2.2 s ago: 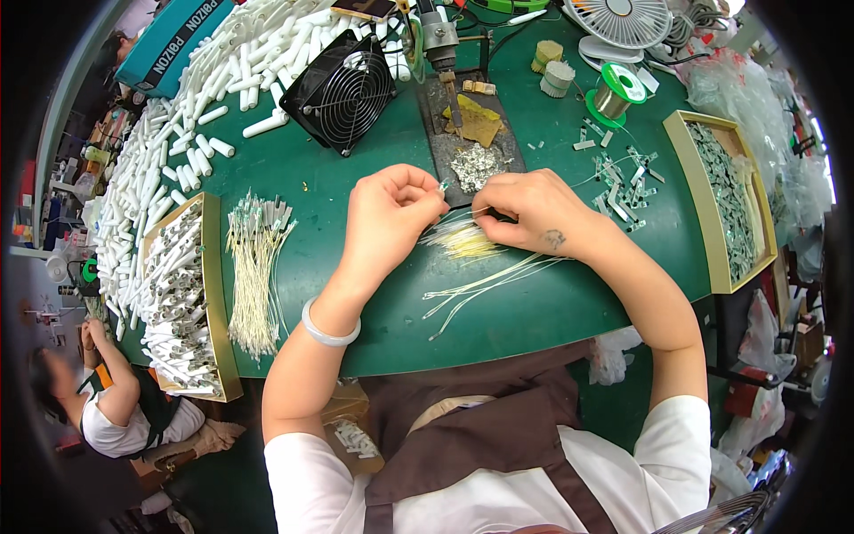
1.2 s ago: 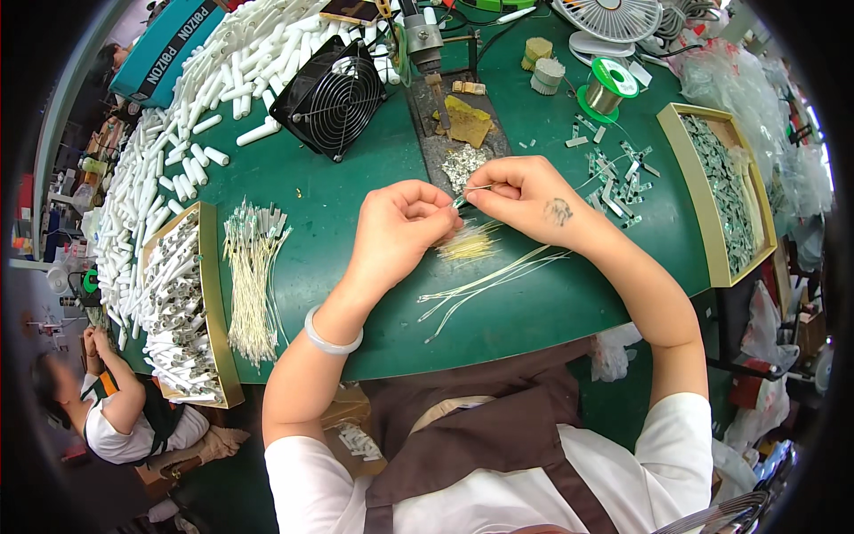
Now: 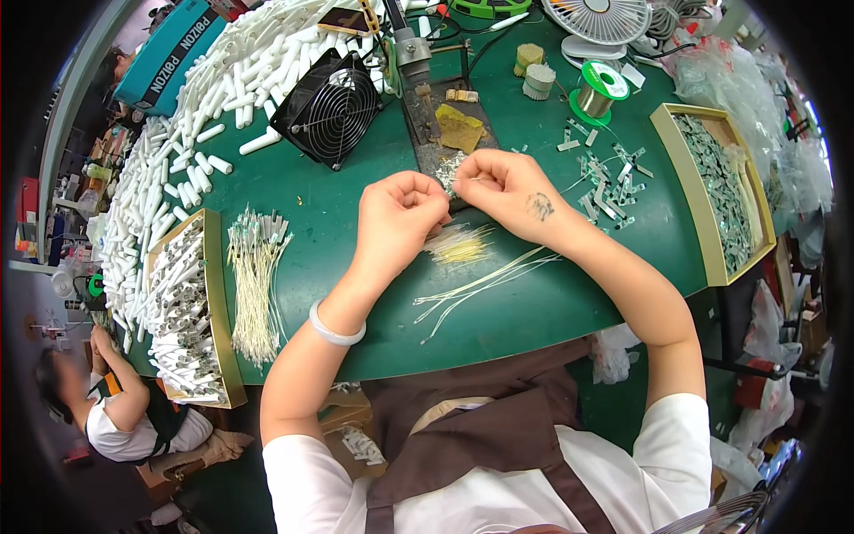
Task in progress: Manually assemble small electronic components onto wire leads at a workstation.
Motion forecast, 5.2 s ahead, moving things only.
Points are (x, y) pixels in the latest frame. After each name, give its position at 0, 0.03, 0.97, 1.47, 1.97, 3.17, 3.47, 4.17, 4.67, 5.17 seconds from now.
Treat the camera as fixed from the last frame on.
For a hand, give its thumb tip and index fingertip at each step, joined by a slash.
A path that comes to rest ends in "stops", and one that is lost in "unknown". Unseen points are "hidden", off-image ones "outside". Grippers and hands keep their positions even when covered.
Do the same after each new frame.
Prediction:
small green circuit board: (447, 195) (445, 194) (437, 150) (436, 151) (435, 152) hidden hidden hidden hidden hidden
small green circuit board: hidden hidden hidden hidden hidden hidden (498, 165) (474, 198) (466, 214) (464, 213)
thin silver solder wire: (462, 180) (462, 174) (452, 151) (451, 153) (463, 146) (541, 129) (516, 144) (495, 175) (482, 193) (476, 192)
left hand: (439, 199)/(442, 201) (438, 197)/(442, 199) (434, 154)/(435, 156) unknown
right hand: (460, 186)/(467, 189) (460, 183)/(467, 186) (463, 157)/(470, 154) (463, 157)/(470, 154) (473, 150)/(477, 147) (540, 136)/(549, 138) (511, 166)/(507, 158) (490, 192)/(487, 188) (476, 207)/(481, 207) (468, 204)/(464, 207)

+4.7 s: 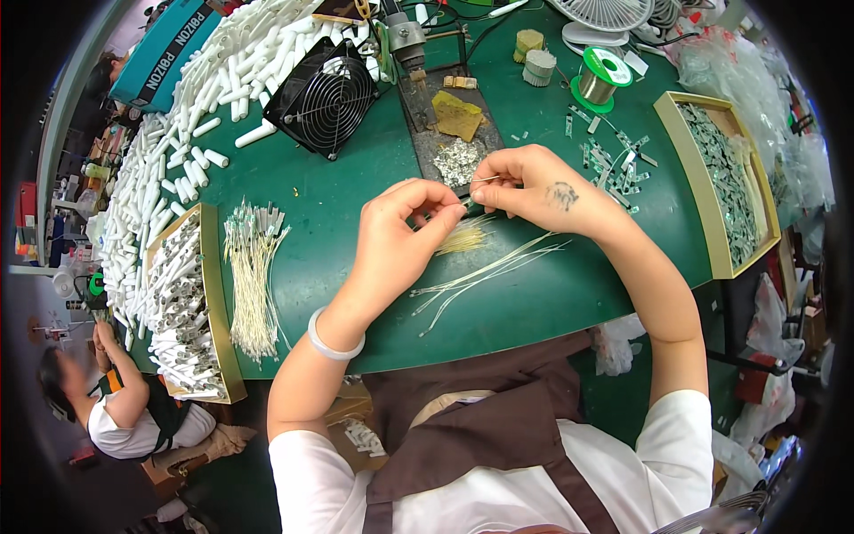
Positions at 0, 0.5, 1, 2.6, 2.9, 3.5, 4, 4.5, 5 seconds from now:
small green circuit board: (467, 202) (465, 201) (463, 199) (442, 137) (442, 137) (440, 166) (446, 210) (457, 218) (462, 260)
long white wire lead: hidden hidden hidden hidden hidden hidden (451, 293) (445, 292) (440, 274)
thin silver solder wire: (483, 180) (477, 179) (477, 179) (453, 138) (453, 138) (518, 166) (565, 190) (559, 195) hidden
left hand: (458, 213)/(451, 207) (459, 210)/(453, 209) (458, 207)/(451, 207) (434, 146)/(427, 147) (431, 146)/(426, 147) (431, 177)/(426, 170) (436, 217)/(437, 211) (443, 225)/(442, 221) (447, 271)/(445, 267)
right hand: (477, 195)/(482, 195) (469, 192)/(465, 195) (468, 190)/(464, 193) (462, 145)/(472, 139) (463, 145)/(472, 140) (475, 202)/(478, 205) (484, 288)/(486, 282) (483, 284)/(485, 278) (487, 246)/(483, 236)

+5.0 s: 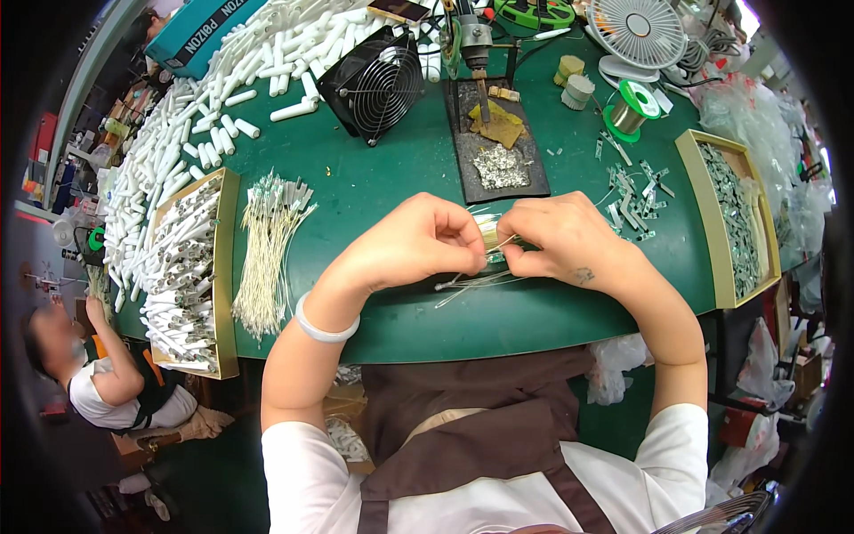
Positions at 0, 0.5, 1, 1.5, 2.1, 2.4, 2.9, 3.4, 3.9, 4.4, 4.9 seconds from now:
small green circuit board: (494, 259) (462, 272) hidden hidden hidden hidden hidden hidden hidden hidden hidden
long white wire lead: (470, 271) (478, 256) (492, 254) (493, 250) (485, 243) (493, 243) (467, 265) (466, 266) (460, 270) (442, 293) (452, 274)
left hand: (479, 267)/(476, 264) (450, 275)/(450, 273) (464, 279)/(468, 274) (458, 280)/(461, 276) (420, 297)/(424, 294) (443, 284)/(445, 281) (178, 501)/(182, 494) unknown
right hand: (516, 250)/(516, 239) (521, 251)/(518, 238) (516, 250)/(513, 237) (526, 236)/(528, 228) (555, 190)/(564, 192) (547, 200)/(556, 200) (526, 212)/(530, 212) (529, 213)/(536, 214) (537, 213)/(543, 214) (525, 216)/(532, 217) (526, 206)/(530, 207)

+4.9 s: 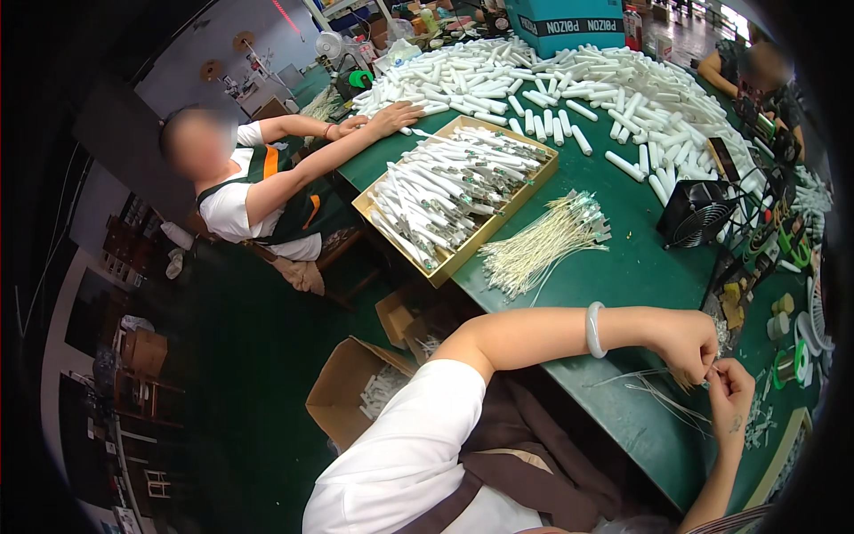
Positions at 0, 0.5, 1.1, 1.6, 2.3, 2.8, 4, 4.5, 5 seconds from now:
long white wire lead: (640, 374) (645, 368) (652, 360) (628, 371) (631, 369) (649, 364) (630, 372) (645, 371) (641, 376)
thin silver solder wire: hidden hidden (752, 405) (713, 354) (713, 355) (714, 353) (715, 358) stops
left hand: (690, 380)/(688, 375) (690, 379)/(688, 378) (691, 343)/(689, 350) (688, 368)/(689, 364) (692, 363)/(693, 359) (699, 354)/(698, 354) (697, 361)/(697, 360) stops
right hand: (711, 372)/(712, 376) (709, 376)/(710, 375) (708, 370)/(716, 356) (710, 363)/(707, 364) stops

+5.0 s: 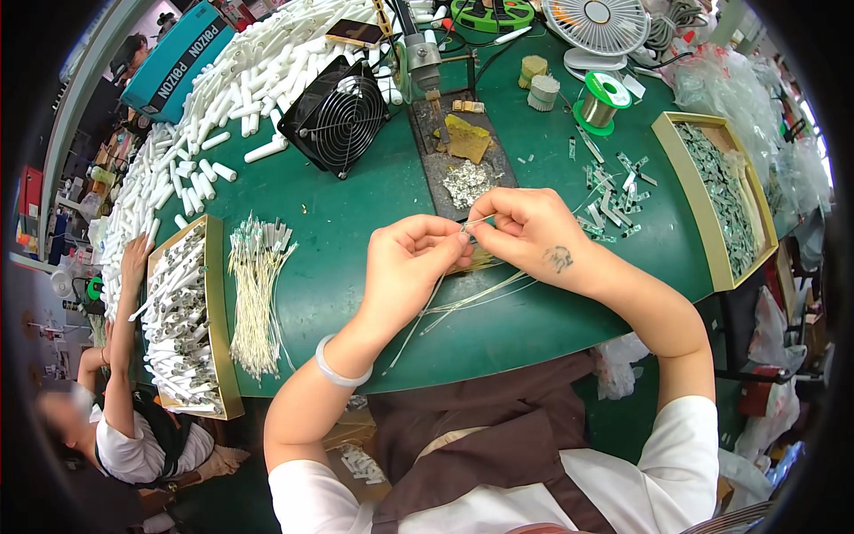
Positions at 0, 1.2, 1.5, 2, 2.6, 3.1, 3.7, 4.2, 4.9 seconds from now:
small green circuit board: (468, 235) (461, 231) (462, 231) (459, 229) (451, 201) (451, 170) (448, 164) (445, 166) (447, 159)
long white wire lead: (422, 312) (397, 347) (398, 348) (398, 345) (398, 305) (394, 285) (394, 286) (392, 287) (396, 280)
thin silver solder wire: (480, 219) (474, 216) (472, 216) (471, 216) (481, 167) (470, 163) (465, 159) stops
left hand: (461, 236)/(464, 232) (458, 237)/(459, 237) (461, 237)/(458, 239) (458, 232)/(455, 234) (445, 203)/(449, 201) (447, 171)/(448, 172) (447, 167)/(447, 165) stops
right hand: (477, 232)/(480, 223) (474, 226)/(478, 222) (471, 226)/(478, 223) (470, 224)/(474, 222) (486, 171)/(489, 176) (475, 168)/(485, 166) (475, 165)/(486, 163) (474, 170)/(485, 167) (476, 163)/(482, 159)

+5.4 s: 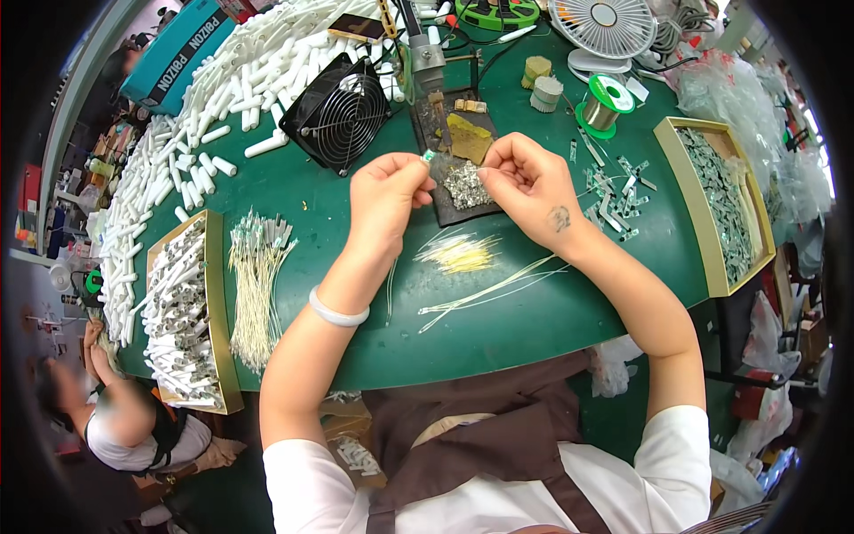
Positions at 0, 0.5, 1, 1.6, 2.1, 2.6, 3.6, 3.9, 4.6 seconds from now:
small green circuit board: (428, 156) (420, 179) (427, 192) (454, 215) (455, 215) (455, 212) (447, 162) stops
long white wire lead: (391, 278) (369, 308) (365, 323) (375, 303) hidden hidden hidden hidden hidden
short white wire lead: hidden hidden (444, 242) (464, 223) (455, 218) hidden hidden hidden hidden
thin silver solder wire: (474, 168) (575, 203) (570, 202) (578, 195) (477, 203) (475, 201) (464, 160) stops
left hand: (423, 164)/(426, 166) (415, 185)/(415, 185) (422, 203)/(423, 202) (448, 224)/(445, 224) (450, 224)/(446, 225) (451, 219)/(447, 219) (444, 168)/(443, 168) (441, 166)/(443, 164) (437, 166)/(439, 164)
right hand: (482, 173)/(490, 170) (481, 237)/(475, 230) (471, 247)/(471, 242) (477, 229)/(477, 220) (479, 215)/(478, 205) (467, 213)/(471, 211) (475, 163)/(479, 161) (474, 161)/(481, 157) (479, 159)/(482, 153)

